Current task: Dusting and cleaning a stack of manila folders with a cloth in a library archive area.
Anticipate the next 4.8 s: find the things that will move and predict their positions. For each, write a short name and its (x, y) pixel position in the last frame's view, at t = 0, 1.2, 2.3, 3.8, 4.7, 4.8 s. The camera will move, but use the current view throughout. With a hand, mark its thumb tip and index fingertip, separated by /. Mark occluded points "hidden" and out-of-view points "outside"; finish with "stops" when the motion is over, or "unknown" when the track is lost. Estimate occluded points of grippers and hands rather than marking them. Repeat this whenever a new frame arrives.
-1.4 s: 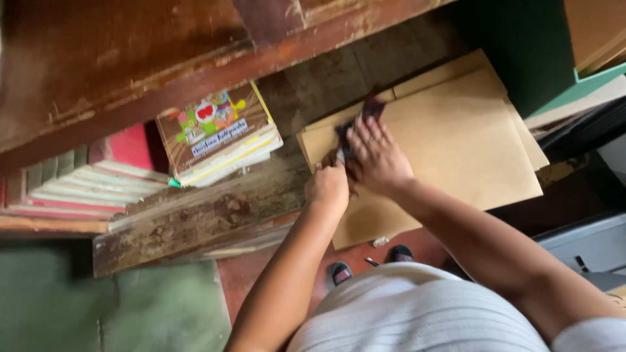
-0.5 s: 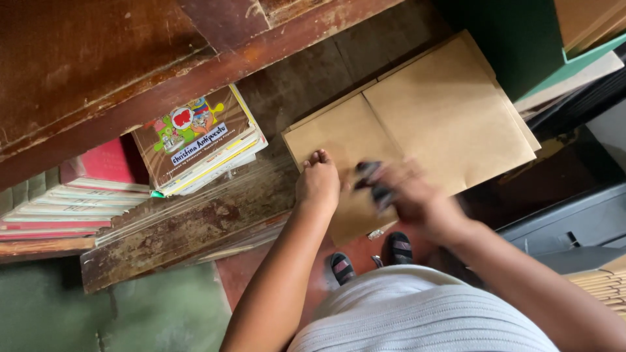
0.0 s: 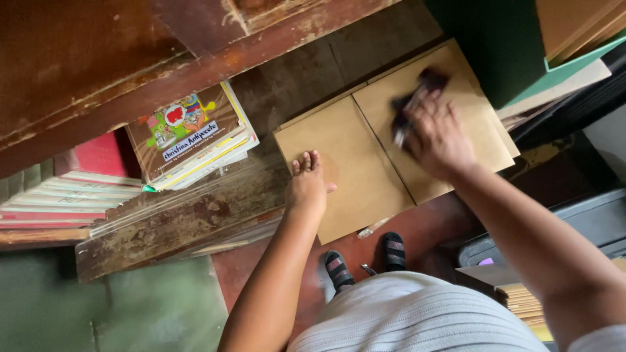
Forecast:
red plaid cloth: (416, 103) (491, 222) outside outside outside outside
manila folder with elastic cord: (393, 142) (404, 161) outside outside outside outside
left hand: (336, 188)/(313, 152) (354, 229)/(355, 196) (450, 329)/(481, 312) (527, 323)/(541, 317) (481, 330)/(478, 304) (460, 331)/(453, 306)
right hand: (403, 132)/(406, 103) (502, 209)/(517, 188) (541, 344)/(532, 317) outside outside/(603, 338) outside/(619, 326)

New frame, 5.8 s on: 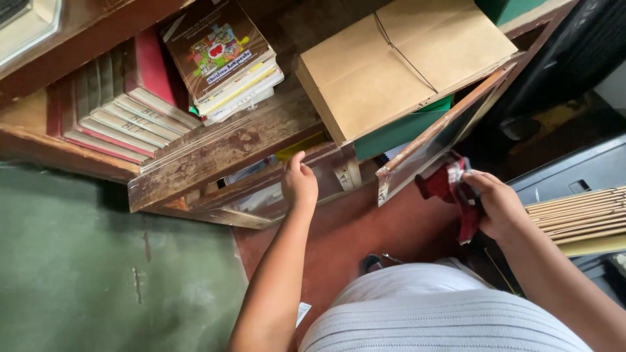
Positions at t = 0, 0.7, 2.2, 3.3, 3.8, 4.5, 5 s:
red plaid cloth: (454, 194) (474, 106) (371, 14) (365, 83) (431, 41) (428, 50) (403, 23)
left hand: (303, 168)/(302, 154) (364, 111)/(336, 79) (368, 107)/(343, 88) (358, 99)/(343, 87) (368, 104)/(343, 87) stops
right hand: (472, 175)/(463, 173) (483, 86)/(495, 77) (356, 53)/(353, 30) (369, 120)/(356, 106) (421, 73)/(415, 52) (439, 79)/(415, 64) (397, 60)/(390, 43)

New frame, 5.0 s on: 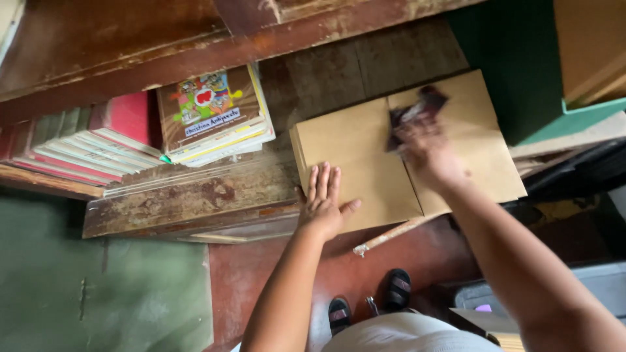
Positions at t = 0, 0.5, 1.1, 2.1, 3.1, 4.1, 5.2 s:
red plaid cloth: (415, 113) (373, 109) (431, 185) (459, 254) (525, 205) (384, 107) (378, 196)
manila folder with elastic cord: (407, 154) (407, 154) (407, 154) (415, 188) (393, 177) (395, 165) (395, 165)
left hand: (360, 198)/(335, 169) (359, 200)/(337, 168) (358, 202)/(332, 168) (345, 263)/(352, 248) (323, 195)/(293, 161) (349, 187)/(328, 158) (342, 183)/(325, 155)
right hand: (400, 149)/(396, 131) (360, 146)/(351, 123) (455, 226)/(431, 202) (481, 221)/(468, 223) (567, 205)/(555, 181) (365, 141)/(365, 113) (404, 222)/(383, 207)

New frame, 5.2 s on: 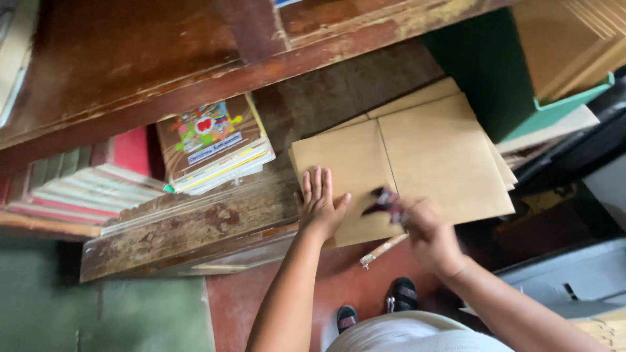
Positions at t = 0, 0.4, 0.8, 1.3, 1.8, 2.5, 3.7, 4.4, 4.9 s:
red plaid cloth: (385, 204) (451, 153) (416, 161) (516, 230) (484, 292) outside outside outside outside
manila folder with elastic cord: (399, 168) (399, 168) (399, 168) (393, 183) (396, 194) outside outside outside (624, 351)
left hand: (347, 196)/(327, 171) (348, 198)/(328, 173) (348, 196)/(327, 172) (389, 226)/(368, 190) (357, 221)/(374, 203) (515, 348)/(540, 334) outside outside outside
right hand: (412, 226)/(391, 215) (437, 187)/(432, 157) (400, 198)/(399, 167) (530, 233)/(529, 220) (510, 290)/(504, 277) (500, 325)/(491, 311) outside outside (623, 350)/(618, 351)

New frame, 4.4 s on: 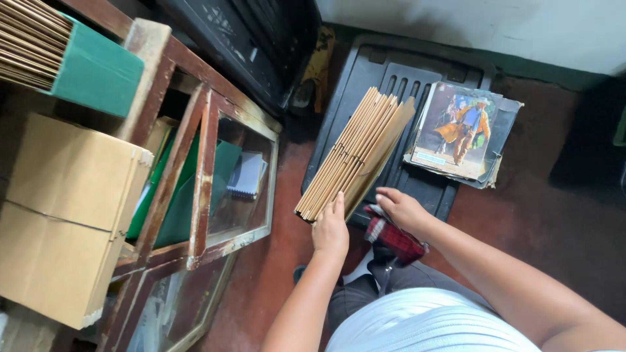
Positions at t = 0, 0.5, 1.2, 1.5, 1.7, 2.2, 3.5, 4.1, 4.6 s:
red plaid cloth: (394, 238) (369, 197) (368, 207) (368, 207) (367, 202) (359, 205) (374, 225) (350, 238) (184, 275)
manila folder with elastic cord: (376, 158) (377, 142) (367, 150) (367, 150) hidden hidden hidden hidden hidden
left hand: (338, 215)/(340, 195) (343, 197)/(346, 178) (343, 203)/(348, 184) (336, 196)/(339, 181) (344, 200)/(316, 159) (334, 197)/(319, 164) (320, 215)/(307, 182) (177, 286)/(130, 290) (91, 318)/(54, 319)
right hand: (377, 199)/(374, 193) (351, 157)/(374, 145) (365, 164)/(367, 170) (363, 172)/(364, 178) (355, 169)/(360, 178) (354, 174)/(351, 174) (346, 196)/(354, 183) (314, 214)/(331, 216) (178, 255)/(167, 250)

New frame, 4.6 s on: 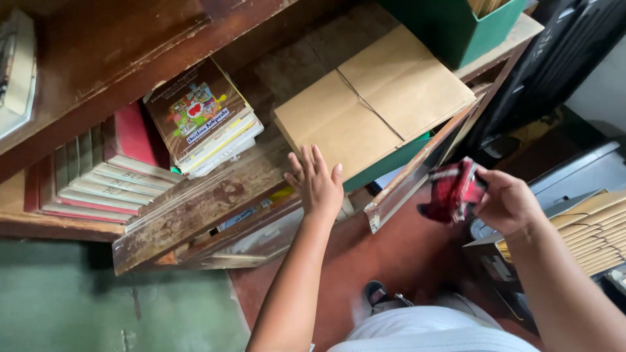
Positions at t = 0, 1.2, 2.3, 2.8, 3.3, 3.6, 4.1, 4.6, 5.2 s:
red plaid cloth: (454, 192) (377, 79) (365, 141) (362, 102) (394, 72) (384, 113) (432, 153) (409, 177) (489, 156)
manila folder with elastic cord: (374, 106) (374, 106) (374, 106) (374, 106) (374, 106) (374, 106) (370, 104) (375, 119) (414, 124)
left hand: (339, 166)/(314, 146) (329, 142)/(310, 125) (316, 137)/(308, 124) (330, 138)/(307, 121) (328, 137)/(306, 121) (327, 137)/(306, 121) (371, 164)/(343, 135) (354, 179)/(357, 152) (330, 170)/(346, 145)
right hand: (482, 173)/(465, 164) (383, 106)/(390, 104) (327, 160)/(324, 130) (362, 110)/(364, 81) (391, 82)/(392, 62) (390, 124)/(383, 103) (442, 151)/(438, 141) (403, 155)/(407, 164) (478, 115)/(458, 126)

